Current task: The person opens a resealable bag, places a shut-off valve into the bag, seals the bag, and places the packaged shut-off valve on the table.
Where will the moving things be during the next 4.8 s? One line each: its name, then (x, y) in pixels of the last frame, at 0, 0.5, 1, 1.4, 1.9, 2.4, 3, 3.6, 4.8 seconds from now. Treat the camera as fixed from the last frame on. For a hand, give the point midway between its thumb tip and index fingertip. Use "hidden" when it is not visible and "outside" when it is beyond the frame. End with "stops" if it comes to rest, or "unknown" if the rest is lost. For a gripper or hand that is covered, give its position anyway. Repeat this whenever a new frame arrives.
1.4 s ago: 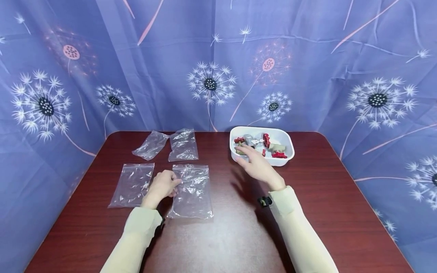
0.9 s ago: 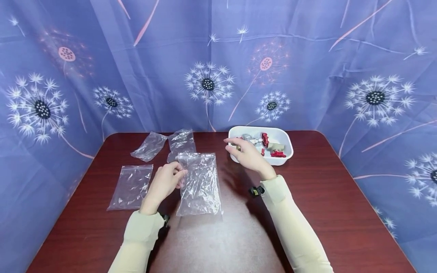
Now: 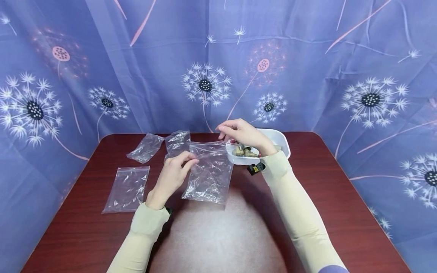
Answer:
clear resealable plastic bag: (208, 172) (208, 173) (209, 170) (208, 167) (208, 162) (209, 163) (210, 165) (212, 165) (206, 168)
left hand: (199, 160) (200, 162) (200, 162) (189, 152) (205, 158) (208, 156) (204, 164) (208, 170) (198, 157)
right hand: (220, 130) (218, 148) (218, 149) (217, 148) (216, 146) (216, 145) (221, 141) (221, 142) (220, 147)

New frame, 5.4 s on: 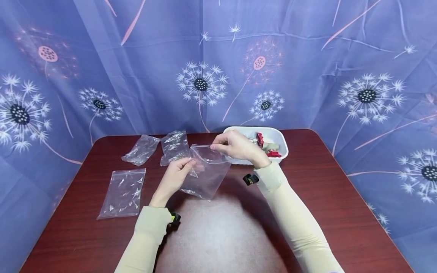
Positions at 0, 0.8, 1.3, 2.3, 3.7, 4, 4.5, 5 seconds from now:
silver shut-off valve with red handwheel: (252, 140) (252, 140) (252, 140) (252, 140) (251, 142) (250, 140) (248, 133) (244, 125)
right hand: (214, 150) (237, 135) (244, 130) (260, 130) (258, 134) (256, 132) (259, 121) (259, 112)

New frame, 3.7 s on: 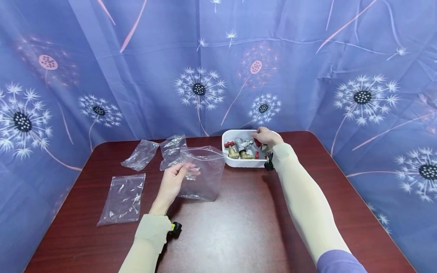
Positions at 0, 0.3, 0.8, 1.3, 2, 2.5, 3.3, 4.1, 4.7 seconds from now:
silver shut-off valve with red handwheel: (248, 144) (248, 142) (247, 135) (243, 127) (218, 131) (208, 140) (206, 153) (205, 162) (206, 169)
right hand: (256, 137) (254, 134) (257, 124) (256, 114) (236, 115) (219, 128) (206, 145) (200, 155) (200, 162)

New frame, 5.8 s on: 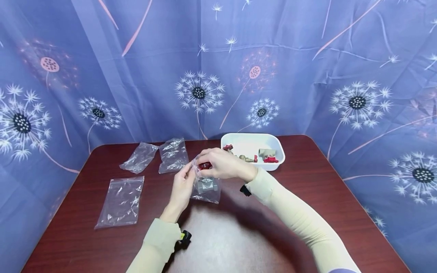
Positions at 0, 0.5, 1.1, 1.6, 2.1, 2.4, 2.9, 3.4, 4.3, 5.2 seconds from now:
silver shut-off valve with red handwheel: (206, 176) (204, 179) (204, 184) (203, 183) (203, 183) (202, 183) (204, 182) (207, 182) stops
left hand: (198, 163) (197, 164) (196, 166) (194, 165) (192, 164) (192, 164) (195, 165) (193, 162) (191, 161) (190, 161)
right hand: (198, 171) (198, 174) (201, 172) (218, 163) (217, 176) (216, 174) (218, 171) (226, 163) (229, 162) (230, 163)

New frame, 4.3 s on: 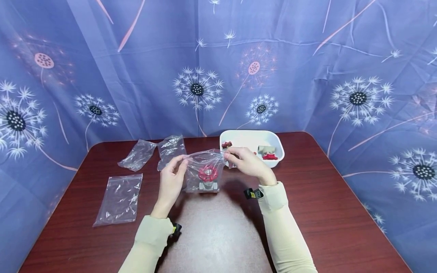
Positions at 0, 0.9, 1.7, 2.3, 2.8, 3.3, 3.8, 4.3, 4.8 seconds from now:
right hand: (227, 159) (229, 160) (192, 160) (192, 161) (194, 161) (194, 164) (198, 164) stops

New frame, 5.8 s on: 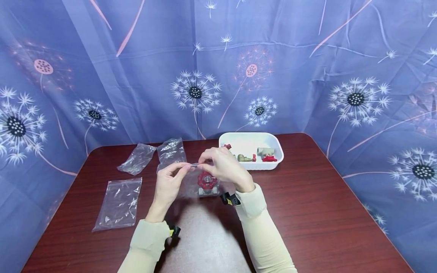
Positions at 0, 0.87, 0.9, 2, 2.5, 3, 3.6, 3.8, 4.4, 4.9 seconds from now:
right hand: (200, 166) (203, 165) (203, 165) (208, 165) (208, 165) (211, 164) (212, 164) stops

